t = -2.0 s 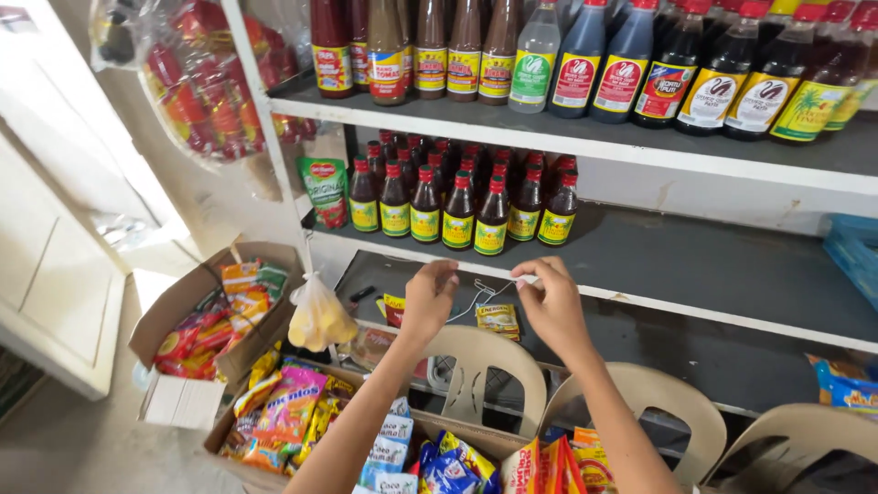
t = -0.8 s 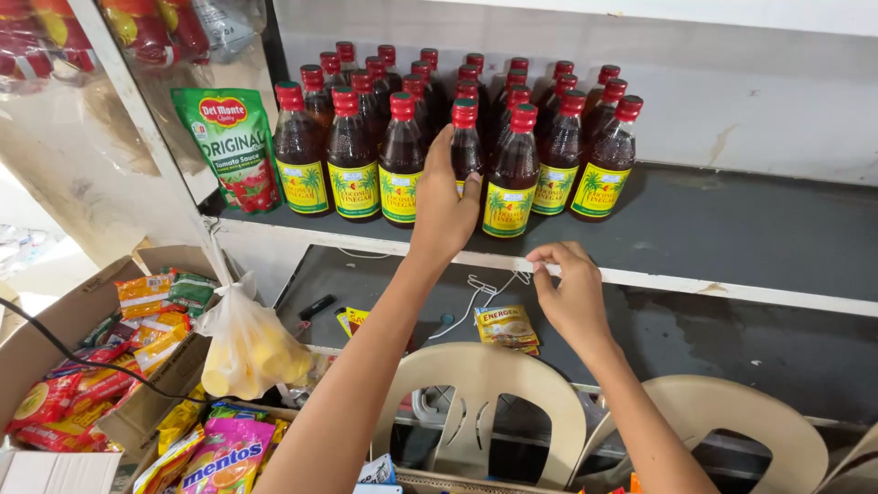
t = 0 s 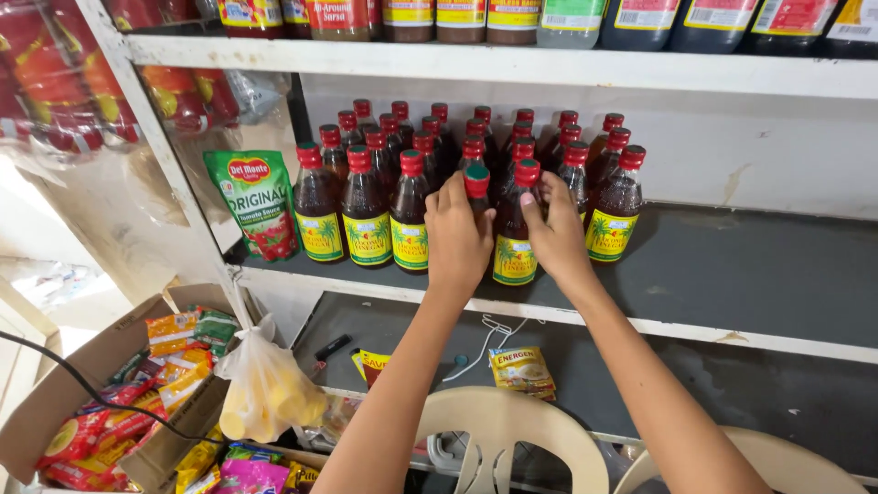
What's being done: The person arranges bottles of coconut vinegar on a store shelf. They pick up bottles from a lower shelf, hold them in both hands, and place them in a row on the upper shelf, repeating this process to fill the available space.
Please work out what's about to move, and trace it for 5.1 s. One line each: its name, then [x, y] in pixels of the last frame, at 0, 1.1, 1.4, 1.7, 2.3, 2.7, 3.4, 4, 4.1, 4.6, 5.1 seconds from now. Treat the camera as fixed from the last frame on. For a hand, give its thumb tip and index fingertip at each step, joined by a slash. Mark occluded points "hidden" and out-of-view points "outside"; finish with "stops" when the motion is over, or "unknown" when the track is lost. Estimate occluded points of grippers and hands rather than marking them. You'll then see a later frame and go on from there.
coconut vinegar bottle with red cap: [477, 220] [437, 242] [457, 325] hidden hidden hidden hidden hidden hidden outside outside
coconut vinegar bottle with red cap: [517, 229] [666, 245] outside hidden hidden hidden hidden hidden hidden outside outside
left hand: [489, 213]/[460, 169] [438, 207]/[417, 166] [491, 150]/[488, 78] unknown
right hand: [526, 192]/[539, 171] [674, 251]/[695, 192] outside unknown

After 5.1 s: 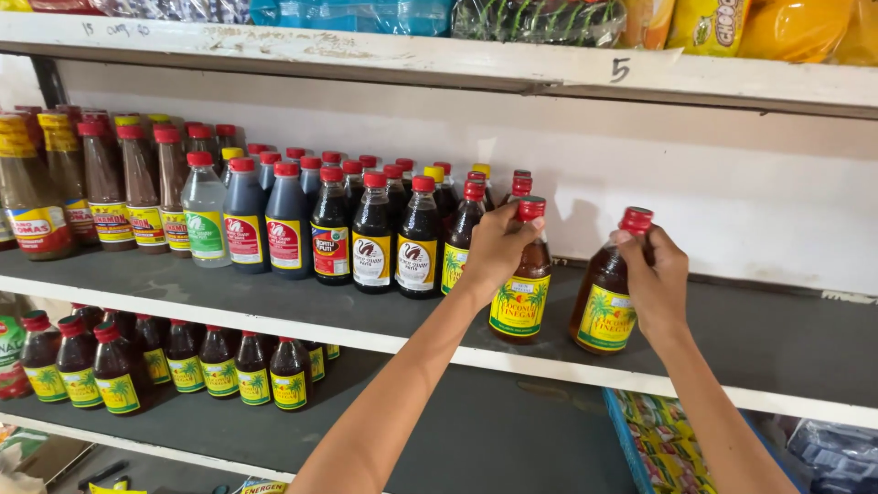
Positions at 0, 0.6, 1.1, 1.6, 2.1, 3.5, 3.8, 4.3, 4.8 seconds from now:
coconut vinegar bottle with red cap: [523, 276] [527, 279] [526, 280] [522, 262] [518, 258] stops
coconut vinegar bottle with red cap: [610, 288] [618, 290] [618, 290] [618, 290] [618, 290] [587, 258] [568, 242] [557, 227] [557, 224]
left hand: [541, 221]/[540, 217] [504, 299]/[486, 266] [497, 325]/[489, 309] [508, 322]/[487, 287] [507, 326]/[492, 296] [574, 332]/[546, 323] [573, 332]/[539, 332] [569, 330]/[539, 332] [567, 328]/[542, 331]
right hand: [621, 233]/[619, 237] [519, 338]/[549, 289] [518, 310]/[553, 286] [515, 296]/[546, 273] [510, 290]/[539, 268] [569, 285]/[601, 262] [564, 272]/[599, 244] [546, 256]/[578, 237] [546, 256]/[579, 236]

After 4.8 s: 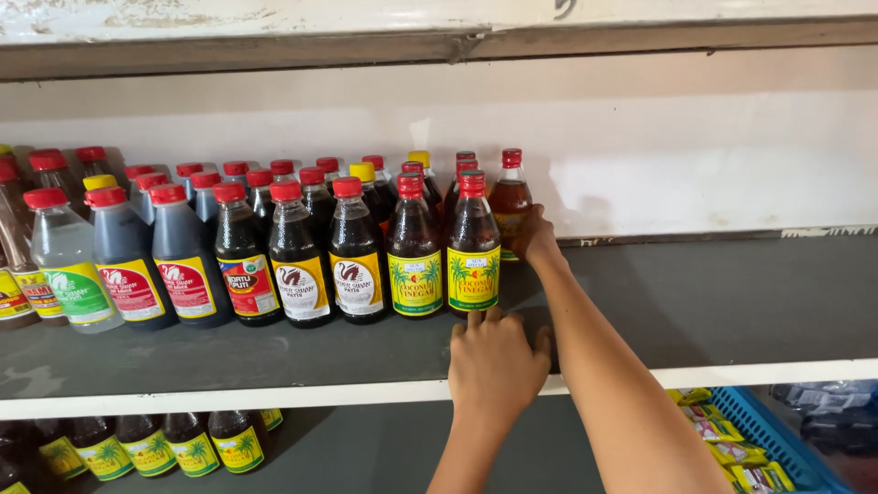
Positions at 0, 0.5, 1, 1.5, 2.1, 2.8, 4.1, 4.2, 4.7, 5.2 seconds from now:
coconut vinegar bottle with red cap: [191, 442] [191, 442] [191, 442] [191, 442] [191, 442] [191, 442] [191, 442] [191, 442] [207, 420] [213, 420]
coconut vinegar bottle with red cap: [236, 439] [236, 439] [236, 439] [236, 439] [236, 439] [236, 439] [236, 439] [236, 439] [242, 422] [241, 458]
left hand: [542, 335]/[513, 341] [536, 329]/[513, 325] [556, 431]/[517, 348] outside outside outside outside/[129, 479] [128, 472]/[135, 450] [189, 416]/[180, 381] [204, 404]/[194, 391]
right hand: [502, 241]/[533, 213] [526, 280]/[529, 271] [521, 347]/[515, 339] outside outside outside [206, 488]/[189, 482] [222, 466]/[212, 453] [223, 401]/[245, 392] [235, 452]/[268, 422]

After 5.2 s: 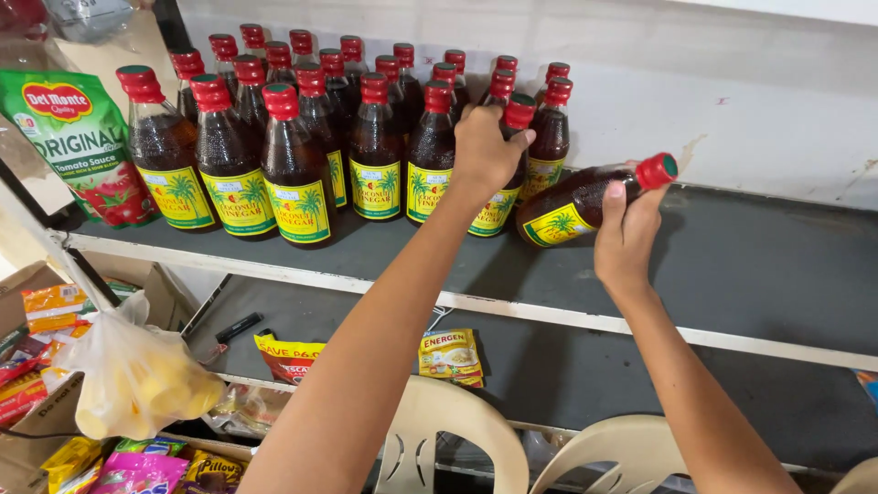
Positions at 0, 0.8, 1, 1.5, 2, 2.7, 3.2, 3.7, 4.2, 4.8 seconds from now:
coconut vinegar bottle with red cap: [499, 173] [493, 210] [426, 261] hidden hidden hidden hidden hidden hidden outside
coconut vinegar bottle with red cap: [583, 206] [652, 238] outside hidden hidden hidden hidden hidden hidden hidden
left hand: [529, 134]/[517, 116] [536, 133]/[519, 95] [517, 14]/[483, 5] unknown
right hand: [616, 183]/[635, 163] [628, 244]/[658, 183] outside unknown

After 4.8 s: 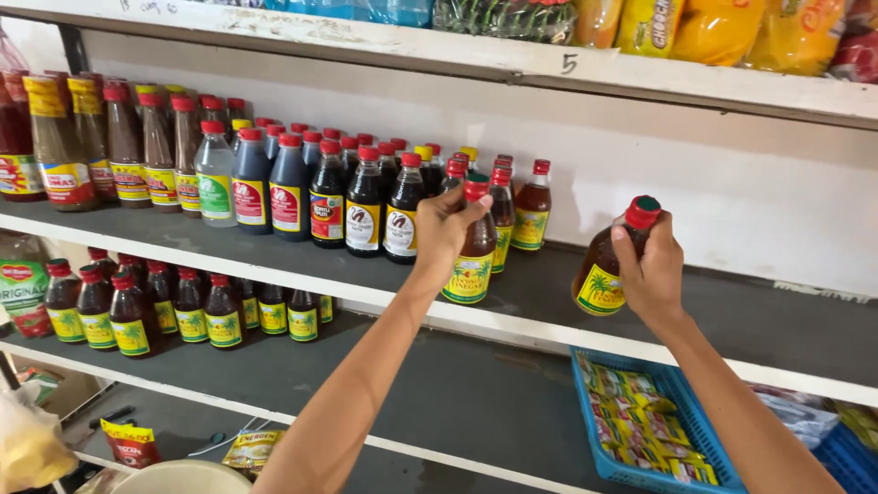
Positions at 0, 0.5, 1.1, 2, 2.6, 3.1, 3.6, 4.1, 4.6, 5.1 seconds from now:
coconut vinegar bottle with red cap: [471, 248] [471, 243] [469, 236] [474, 229] [474, 228] [479, 231] [487, 244] [534, 246] stops
coconut vinegar bottle with red cap: [612, 263] [585, 257] [583, 254] [534, 222] [530, 216] [534, 215] [534, 201] stops
left hand: [489, 198]/[491, 187] [493, 195]/[493, 198] [490, 262]/[443, 232] [495, 276]/[444, 238] [495, 277]/[444, 236] [497, 276]/[447, 237] [499, 289]/[459, 246] [548, 298]/[513, 257] [546, 305]/[513, 263] [526, 300]/[511, 269]
right hand: [617, 228]/[633, 220] [599, 215]/[607, 221] [583, 288]/[613, 266] [526, 255]/[562, 239] [519, 248]/[557, 234] [519, 249]/[555, 235] [550, 294]/[565, 264] [563, 267]/[570, 241] [533, 278]/[564, 254] [535, 281]/[557, 265]

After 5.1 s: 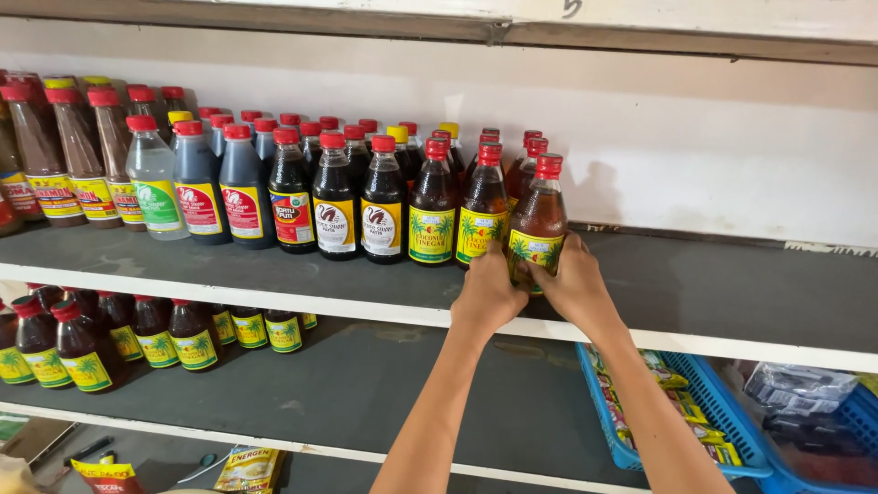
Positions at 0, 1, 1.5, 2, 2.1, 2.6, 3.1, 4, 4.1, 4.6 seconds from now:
coconut vinegar bottle with red cap: [538, 228] [534, 212] [537, 210] [538, 210] [540, 210] [543, 229] stops
left hand: [522, 288]/[502, 253] [518, 295]/[501, 237] [523, 293]/[508, 237] [527, 291]/[511, 236] [524, 291]/[511, 234] [528, 281]/[506, 294] [482, 381]/[516, 306] outside outside outside
right hand: [530, 264]/[553, 244] [525, 245]/[553, 225] [527, 244]/[552, 227] [524, 242]/[552, 228] [525, 241]/[553, 226] [521, 268]/[545, 261] [548, 316]/[553, 316] outside outside outside

